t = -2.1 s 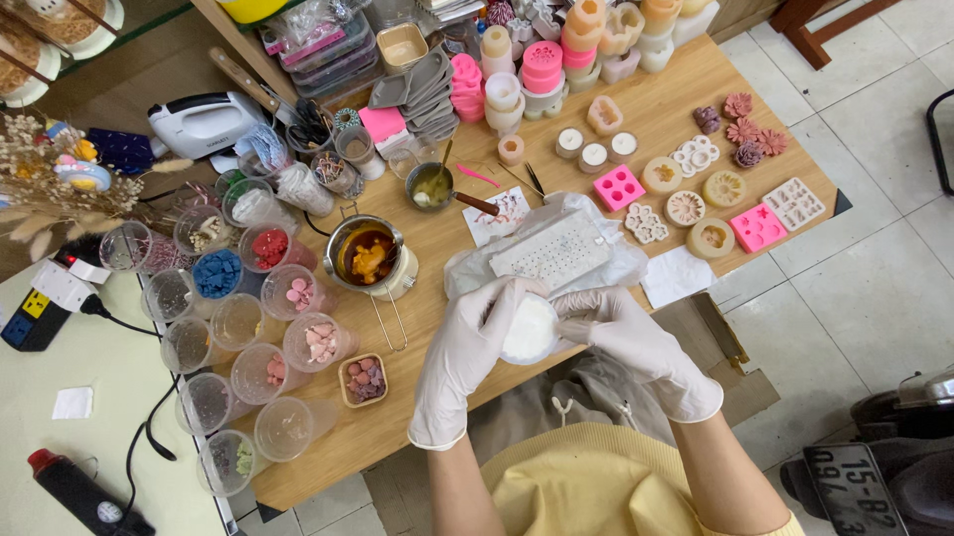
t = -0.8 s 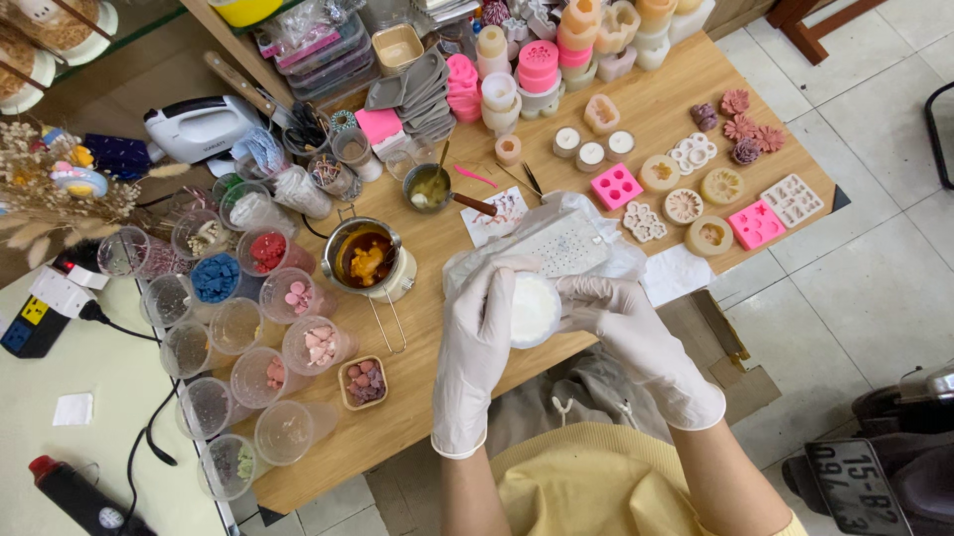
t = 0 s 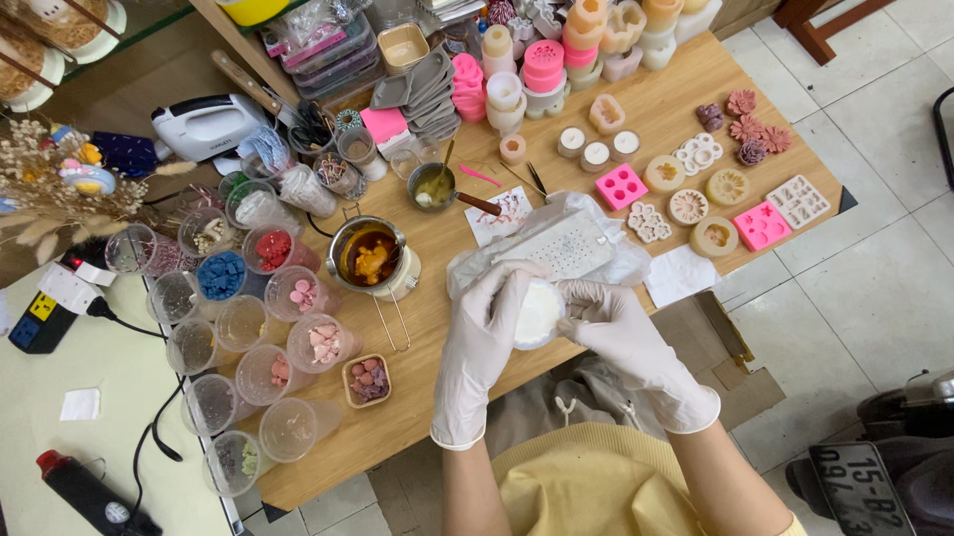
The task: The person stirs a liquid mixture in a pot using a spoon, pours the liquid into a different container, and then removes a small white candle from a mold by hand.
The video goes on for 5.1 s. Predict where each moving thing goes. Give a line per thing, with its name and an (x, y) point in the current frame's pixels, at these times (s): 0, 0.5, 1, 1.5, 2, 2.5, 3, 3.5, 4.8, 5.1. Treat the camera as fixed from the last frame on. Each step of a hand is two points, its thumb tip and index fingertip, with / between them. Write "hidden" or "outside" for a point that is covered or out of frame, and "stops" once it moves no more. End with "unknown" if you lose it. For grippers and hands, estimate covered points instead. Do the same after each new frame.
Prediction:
translucent white silicone mold: (535, 314) (530, 293) (533, 295) (532, 300) (533, 309) (532, 323) (532, 310) (531, 309) (524, 323) (539, 318)
small white textured candle: (535, 313) (530, 291) (533, 294) (532, 297) (533, 307) (532, 320) (532, 307) (531, 306) (521, 320) hidden
left hand: (522, 272)/(537, 273) (494, 266)/(512, 255) (499, 264)/(518, 254) (505, 263)/(520, 258) (514, 270)/(530, 268) (520, 280)/(534, 279) (510, 273)/(518, 257) (508, 267)/(521, 266) (501, 276)/(537, 293) (502, 271)/(542, 282)

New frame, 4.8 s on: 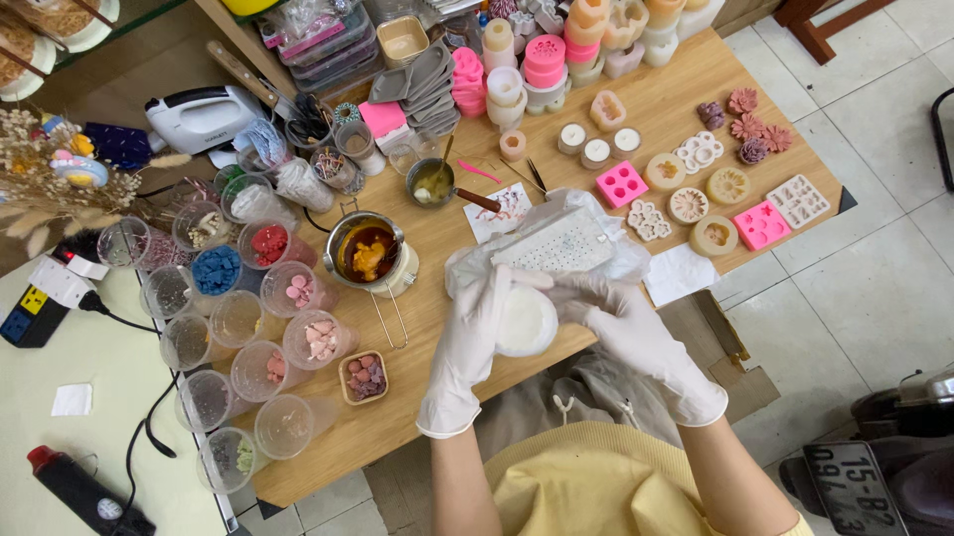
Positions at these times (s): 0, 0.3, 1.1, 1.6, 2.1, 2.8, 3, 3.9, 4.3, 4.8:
translucent white silicone mold: (523, 322) (538, 316) (530, 267) (531, 261) (530, 261) (527, 252) (527, 254) (529, 259) stops
left hand: (501, 274)/(537, 291) (501, 268)/(541, 279) (524, 282)/(513, 259) (525, 272)/(513, 254) (523, 268)/(513, 256) (524, 268)/(513, 247) (518, 267)/(510, 249) (522, 272)/(510, 257) stops
right hand: (569, 313)/(547, 282) (562, 329)/(543, 276) (551, 277)/(549, 258) (551, 270)/(551, 250) (549, 268)/(549, 249) (549, 259)/(548, 228) (549, 261)/(545, 244) (546, 264)/(550, 249) (550, 258)/(546, 234) (551, 272)/(550, 251)

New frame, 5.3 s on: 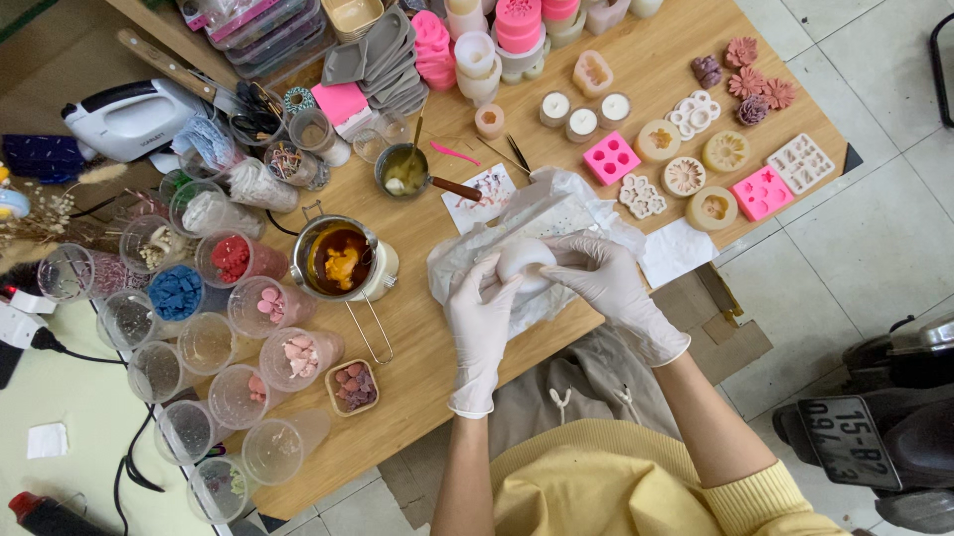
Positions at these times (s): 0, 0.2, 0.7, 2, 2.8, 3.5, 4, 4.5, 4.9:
translucent white silicone mold: (526, 264) (526, 265) (519, 278) (514, 264) (525, 283) (516, 280) (514, 259) (523, 264) (528, 258)
left hand: (518, 279)/(501, 256) (517, 280)/(499, 256) (516, 297)/(505, 256) (511, 279)/(490, 268) (512, 303)/(503, 267) (498, 297)/(489, 271) (506, 280)/(496, 243) (513, 276)/(502, 258) (513, 283)/(500, 258)
right hand: (547, 273)/(544, 241) (544, 272)/(542, 245) (533, 296)/(527, 255) (533, 271)/(536, 249) (542, 301)/(546, 264) (545, 291)/(532, 256) (538, 266)/(531, 236) (543, 265)/(539, 245) (549, 268)/(546, 245)

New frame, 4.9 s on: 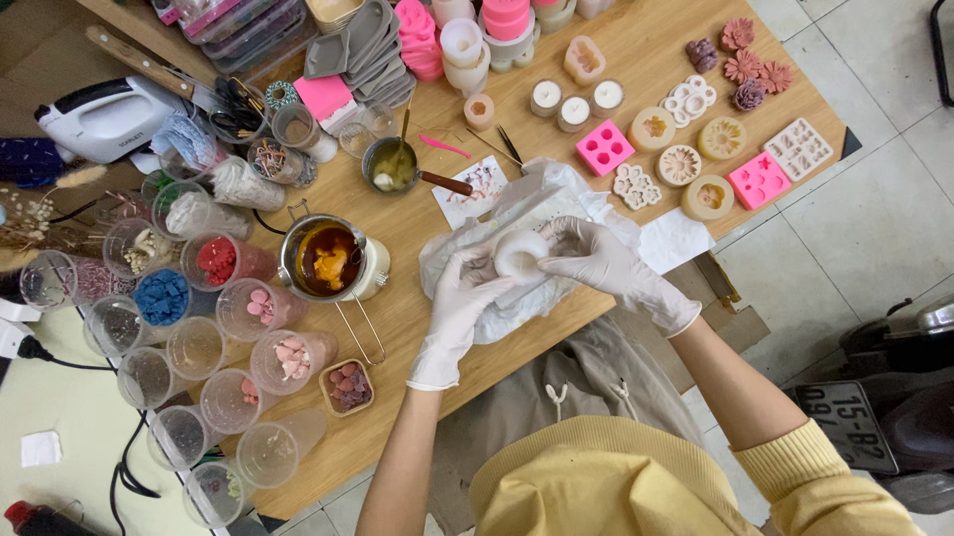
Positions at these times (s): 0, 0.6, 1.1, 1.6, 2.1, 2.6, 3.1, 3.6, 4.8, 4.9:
translucent white silicone mold: (522, 258) (568, 367) (571, 369) (569, 369) (531, 300) (524, 280) (518, 272) (517, 272) (516, 264) (516, 263)
left hand: (507, 283)/(494, 258) (528, 390)/(517, 346) (533, 393)/(518, 351) (533, 392)/(515, 367) (523, 323)/(507, 298) (507, 289)/(501, 282) (506, 280)/(500, 281) (506, 278)/(497, 281) (505, 267)/(490, 278) (504, 268)/(489, 278)
right hand: (543, 268)/(541, 244) (606, 371)/(610, 333) (608, 375)/(621, 337) (603, 371)/(619, 334) (559, 313)/(552, 283) (546, 283)/(541, 273) (539, 276)/(544, 266) (536, 276)/(546, 269) (525, 264)/(537, 261) (526, 262)/(536, 257)

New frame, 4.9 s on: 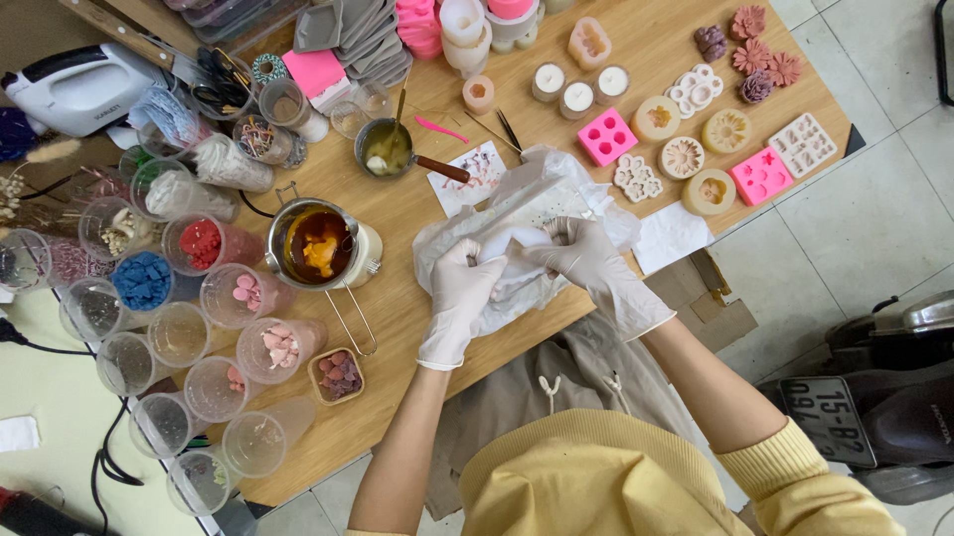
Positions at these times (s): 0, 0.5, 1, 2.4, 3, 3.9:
translucent white silicone mold: (516, 253) (516, 254) (520, 254) (506, 351) (505, 375) (491, 350)
small white textured candle: hidden (513, 231) (511, 234) (586, 255) (620, 278) (602, 235)
left hand: (503, 258)/(487, 268) (507, 264)/(490, 268) (504, 272)/(491, 280) (481, 342)/(459, 364) (481, 365)/(463, 387) (468, 344)/(453, 363)
right hand: (526, 253)/(536, 248) (531, 255)/(541, 245) (537, 253)/(555, 251) (601, 305)/(570, 221) (640, 316)/(603, 247) (593, 268)/(610, 204)

